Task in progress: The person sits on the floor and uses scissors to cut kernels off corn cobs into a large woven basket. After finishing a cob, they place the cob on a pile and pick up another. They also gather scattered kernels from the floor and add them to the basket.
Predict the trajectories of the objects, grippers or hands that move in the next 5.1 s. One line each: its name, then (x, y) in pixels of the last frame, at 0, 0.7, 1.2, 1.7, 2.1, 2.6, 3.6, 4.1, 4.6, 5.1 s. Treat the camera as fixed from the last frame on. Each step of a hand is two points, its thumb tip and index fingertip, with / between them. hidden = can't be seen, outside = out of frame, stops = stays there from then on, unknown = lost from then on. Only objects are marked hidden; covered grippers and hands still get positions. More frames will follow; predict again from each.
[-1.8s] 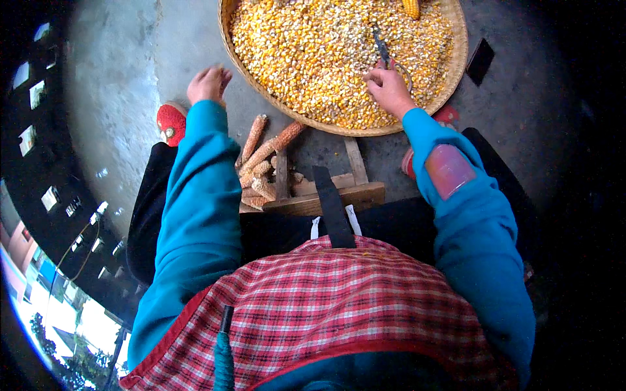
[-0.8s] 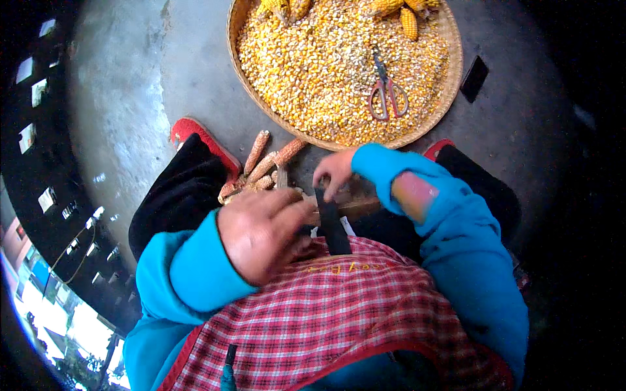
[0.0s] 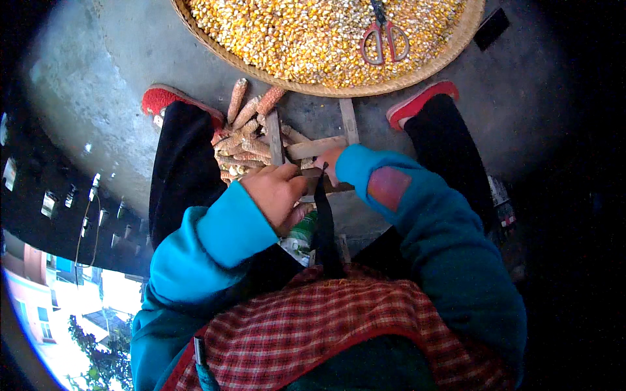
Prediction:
small wooden stool: (315, 171) (313, 191) (330, 200) (340, 204) (334, 200) (337, 197) (320, 199) stops
left hand: (303, 209)/(297, 189) (299, 236)/(311, 218) (321, 223)/(331, 209) (319, 231)/(324, 219) (319, 228)/(324, 215) (325, 210)/(328, 197) (304, 148)/(315, 143) (302, 145)/(311, 139) (289, 133)/(302, 139) (286, 133)/(308, 116)
right hand: (338, 184)/(322, 171) (328, 205)/(324, 198) (337, 200)/(334, 197) (341, 195)/(338, 189) (333, 193)/(330, 185) (331, 143)/(338, 136) (335, 123)/(340, 122) (340, 125)/(344, 122) (333, 138)/(337, 130) (343, 111)/(348, 109)

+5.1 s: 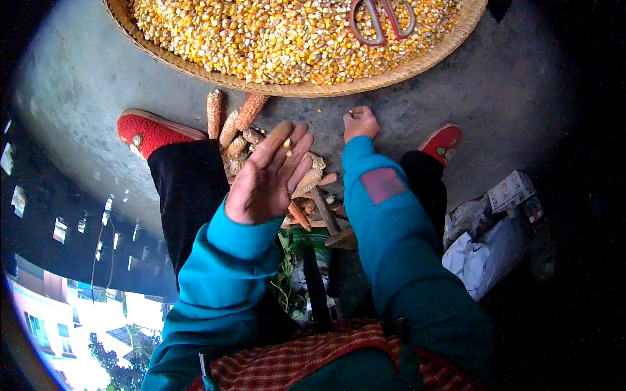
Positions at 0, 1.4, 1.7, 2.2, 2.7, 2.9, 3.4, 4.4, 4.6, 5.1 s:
left hand: (245, 157)/(287, 126) (189, 141)/(201, 117) (191, 142)/(198, 122) (204, 152)/(210, 133) (203, 154)/(212, 131) (249, 163)/(258, 142) (281, 180)/(288, 158) (326, 218)/(336, 191) (325, 215)/(337, 190) (320, 209)/(335, 189)
right hand: (349, 115)/(354, 112) (331, 91)/(343, 81) (274, 138)/(273, 131) (268, 142)/(263, 135) (263, 143)/(265, 138) (266, 142)/(269, 138) (276, 133)/(277, 130) (286, 135)/(288, 130) (288, 134)/(287, 132) (310, 114)/(312, 110)

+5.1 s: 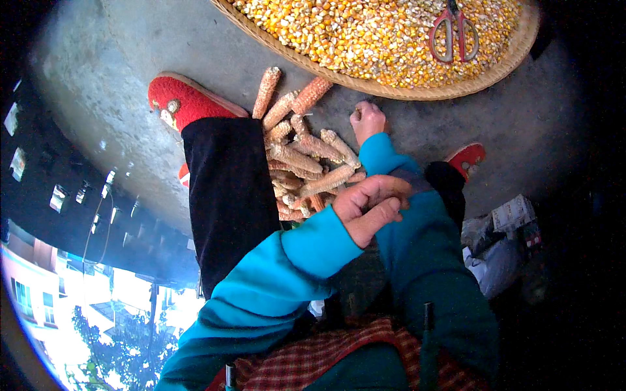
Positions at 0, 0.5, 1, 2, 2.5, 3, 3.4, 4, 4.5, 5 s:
thick reddish shelled corn cob: (311, 95) (311, 95) (330, 105) (342, 115) (342, 115) (342, 115) (342, 115) (342, 115) (342, 115) hidden
pale shelled corn cob: (280, 109) (280, 109) (280, 109) (281, 123) (284, 122) (284, 122) (284, 122) (284, 122) hidden hidden
left hand: (399, 205)/(408, 188) (411, 251)/(422, 243) (418, 250)/(434, 228) (408, 221)/(421, 197) (418, 250)/(427, 239) (411, 263)/(415, 252) (366, 237)/(366, 228) (361, 267)/(364, 255) (464, 290)/(466, 277) (500, 298)/(500, 287)
right hand: (357, 111)/(359, 108) (317, 111)/(312, 95) (318, 119)/(313, 111) (302, 101)/(301, 99) (335, 95)/(335, 81) (437, 167)/(444, 148) (451, 239)/(456, 223) (468, 252)/(474, 247) (510, 241)/(520, 231) (510, 246)/(513, 238)

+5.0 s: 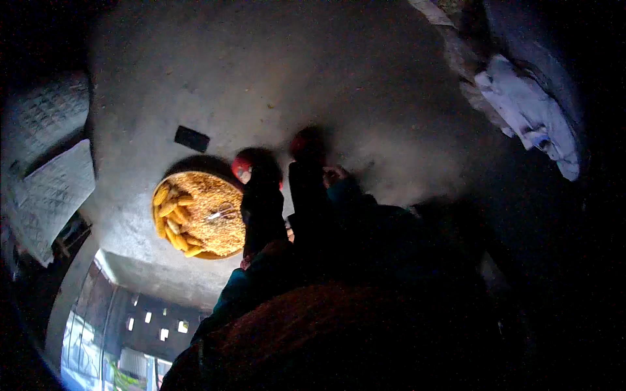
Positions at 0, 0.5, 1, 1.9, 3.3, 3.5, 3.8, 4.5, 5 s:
left hand: (273, 256)/(275, 250) (293, 227)/(295, 221) (309, 180)/(309, 173) (317, 173)/(317, 167) (331, 166)/(330, 152) (326, 160)/(323, 147) (321, 155)/(319, 143) (329, 158)/(324, 143) (305, 138)/(302, 129)
right hand: (321, 174)/(320, 162) (371, 121)/(374, 115) (361, 85)/(365, 81) (365, 92)/(370, 88) (255, 87)/(254, 84) (256, 84)/(254, 78) (243, 87)/(240, 83) (269, 102)/(266, 99) (205, 165)/(200, 160)

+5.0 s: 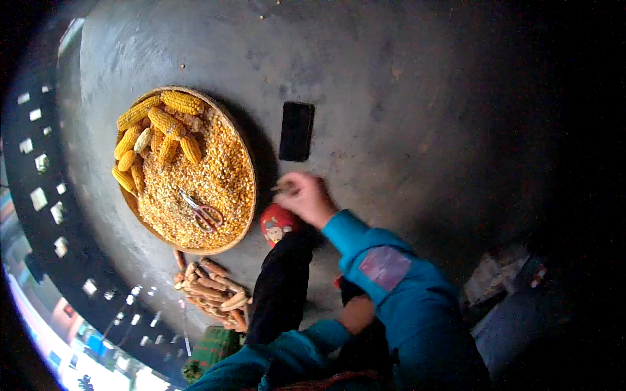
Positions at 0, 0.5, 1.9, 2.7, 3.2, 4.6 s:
black smartphone: (296, 131) (296, 131) (295, 128) (295, 114) (295, 108) (288, 82)
left hand: (377, 314)/(381, 302) (389, 244)/(386, 234) (290, 143)/(288, 138) (292, 130)/(289, 124) (289, 129)/(285, 122) (293, 106)/(287, 102)
right hand: (281, 199)/(283, 184) (354, 146)/(353, 130) (441, 9)/(441, 6) (425, 2)/outside outside (206, 25)/(198, 20)

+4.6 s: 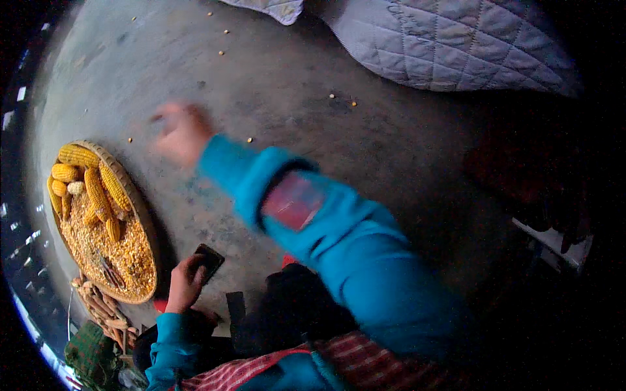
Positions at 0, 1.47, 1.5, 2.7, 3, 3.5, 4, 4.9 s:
black smartphone: (203, 265) hidden hidden hidden (189, 272) stops
left hand: (202, 271)/(200, 260) (252, 139)/(251, 134) (251, 139)/(251, 134) (221, 146)/(222, 144) (199, 165)/(208, 157) (120, 187)/(128, 181) (73, 229)/(77, 221) (103, 241)/(105, 231)
right hand: (159, 142)/(158, 120) (329, 96)/(331, 91) (330, 96)/(331, 91) (233, 133)/(233, 126) (208, 159)/(206, 153) (259, 115)/(256, 111) (103, 185)/(101, 171) (263, 21)/outside

